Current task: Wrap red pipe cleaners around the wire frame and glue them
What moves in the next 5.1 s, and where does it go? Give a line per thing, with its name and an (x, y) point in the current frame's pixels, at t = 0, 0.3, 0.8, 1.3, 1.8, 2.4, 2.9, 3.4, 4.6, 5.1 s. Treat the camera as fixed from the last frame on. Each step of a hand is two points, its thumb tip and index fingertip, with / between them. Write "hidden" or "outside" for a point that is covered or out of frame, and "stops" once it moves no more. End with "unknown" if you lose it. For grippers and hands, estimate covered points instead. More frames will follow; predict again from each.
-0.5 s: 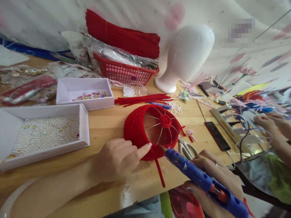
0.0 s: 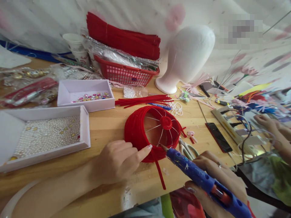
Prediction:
wire frame wrapped in red pipe cleaners: (152, 133) (153, 133) (154, 134) (155, 135) (155, 136) (154, 135) (159, 133) (160, 132) (162, 132) (162, 130)
blue hot glue gun: (207, 183) (208, 179) (219, 135) (215, 138) stops
left hand: (139, 155)/(150, 148) (139, 154)/(150, 148) (139, 153)/(150, 149) (139, 152)/(151, 147) (139, 153)/(150, 146) (139, 152)/(151, 145) (133, 142)/(150, 133) (132, 138)/(150, 124) (130, 138)/(152, 126) (128, 139)/(153, 129)
right hand: (180, 179)/(190, 174) (186, 172)/(192, 169) (212, 129)/(208, 137) (168, 179)/(172, 169) (182, 168)/(171, 160) (188, 145)/(173, 144) (184, 147)/(168, 142) (180, 148)/(168, 143) (187, 148)/(171, 142) (185, 148)/(171, 142)

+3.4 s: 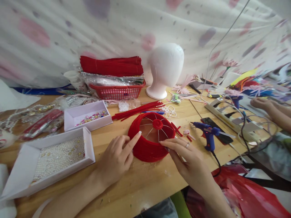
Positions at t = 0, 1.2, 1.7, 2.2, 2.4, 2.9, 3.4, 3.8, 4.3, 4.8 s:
left hand: (129, 147)/(141, 132) (128, 148)/(143, 133) (127, 149)/(144, 135) (129, 149)/(145, 139) (130, 150)/(146, 139) (129, 150)/(145, 139) (128, 150)/(145, 138) (128, 151)/(145, 139) (129, 152)/(144, 140) (129, 150)/(143, 136)
right hand: (171, 148)/(159, 145) (178, 147)/(162, 144) (177, 148)/(162, 144) (179, 147)/(166, 143) (178, 147)/(165, 144) (180, 146)/(164, 144) (179, 146)/(164, 144) stops

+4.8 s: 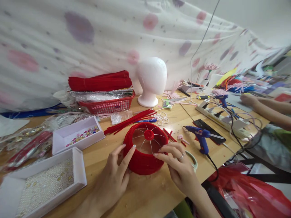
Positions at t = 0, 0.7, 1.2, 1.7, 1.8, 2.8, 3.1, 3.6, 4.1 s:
wire frame wrapped in red pipe cleaners: (145, 148) (146, 149) (146, 149) (147, 149) (147, 150) (140, 147) (139, 146) stops
blue hot glue gun: (200, 136) (200, 136) (200, 136) (200, 136) (200, 136) (214, 154) (188, 171) (182, 170) (182, 169)
left hand: (123, 165)/(134, 149) (121, 166)/(133, 148) (120, 166)/(132, 148) (147, 163)/(148, 151) (147, 161)/(147, 152) (130, 162)/(140, 153) (130, 163)/(140, 151) (134, 163)/(140, 152) (133, 163)/(140, 151)
right hand: (169, 157)/(155, 156) (168, 158)/(155, 156) (168, 159)/(155, 157) (168, 158)/(158, 157) (172, 158)/(167, 156) (199, 151)/(196, 152) (179, 178)/(181, 171) (171, 176)/(176, 170) (171, 176)/(177, 169)

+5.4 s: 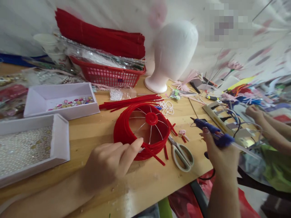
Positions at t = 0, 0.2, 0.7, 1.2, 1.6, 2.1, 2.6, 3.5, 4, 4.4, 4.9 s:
wire frame wrapped in red pipe cleaners: (142, 131) (143, 133) (143, 134) (142, 134) (142, 133) (140, 135) (142, 135) (142, 137) stops
left hand: (135, 146)/(141, 140) (138, 148)/(141, 140) (142, 147)/(138, 141) (138, 145)/(139, 141) (138, 145)/(136, 144) (124, 134)/(128, 133) (121, 133)/(133, 129) (136, 151)/(142, 144) (134, 154)/(143, 148) (135, 155)/(144, 148) (144, 155)/(144, 148)

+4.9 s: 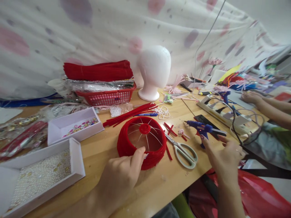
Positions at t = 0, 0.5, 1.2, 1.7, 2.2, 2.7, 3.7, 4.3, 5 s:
blue hot glue gun: (201, 130) (212, 132) (184, 163) (182, 162) (179, 160) (176, 158) (210, 132) (200, 137) (200, 137)
right hand: (201, 136)/(211, 138) (199, 133)/(198, 136) (178, 172)/(184, 166) (177, 170)/(183, 164) (177, 168)/(184, 163) (175, 165)/(182, 160) (206, 130)/(204, 136) (217, 143)/(230, 145) (155, 152)/(158, 145)

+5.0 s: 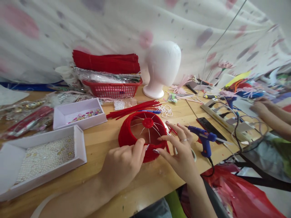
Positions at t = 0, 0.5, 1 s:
wire frame wrapped in red pipe cleaners: (143, 136) (145, 142) (145, 141)
left hand: (144, 145)/(142, 144) (140, 150)/(140, 144) (138, 150)/(140, 145)
right hand: (156, 147)/(159, 141) (151, 153)/(158, 155) (153, 152)/(155, 153)

